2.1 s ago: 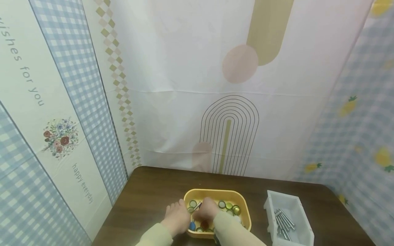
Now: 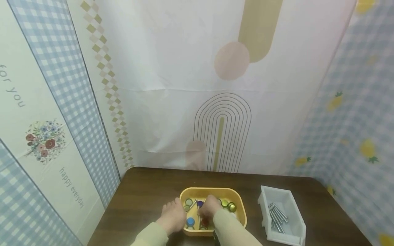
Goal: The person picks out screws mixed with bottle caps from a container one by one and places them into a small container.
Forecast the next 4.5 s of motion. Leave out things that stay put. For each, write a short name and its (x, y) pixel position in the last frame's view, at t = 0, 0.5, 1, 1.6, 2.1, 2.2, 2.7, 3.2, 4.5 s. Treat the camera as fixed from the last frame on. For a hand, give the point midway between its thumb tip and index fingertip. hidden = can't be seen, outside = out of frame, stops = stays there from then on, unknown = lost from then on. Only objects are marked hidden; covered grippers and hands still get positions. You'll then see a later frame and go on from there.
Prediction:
long silver screw: (199, 217) (199, 218) (214, 210) (232, 201) (250, 197) (253, 196) (263, 197) (276, 205) (273, 208)

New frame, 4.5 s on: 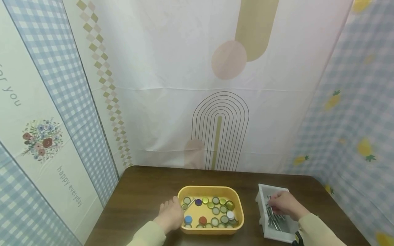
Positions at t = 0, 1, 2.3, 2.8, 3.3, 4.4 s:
right hand: (271, 204) (273, 207) (274, 208) (274, 202) (256, 191) (198, 202)

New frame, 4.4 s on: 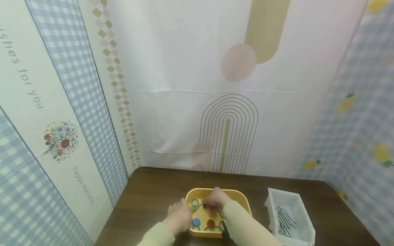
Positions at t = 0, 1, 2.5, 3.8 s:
long silver screw: (198, 207) hidden (206, 214) (230, 201)
right hand: (206, 204) (207, 207) (209, 211) (230, 199)

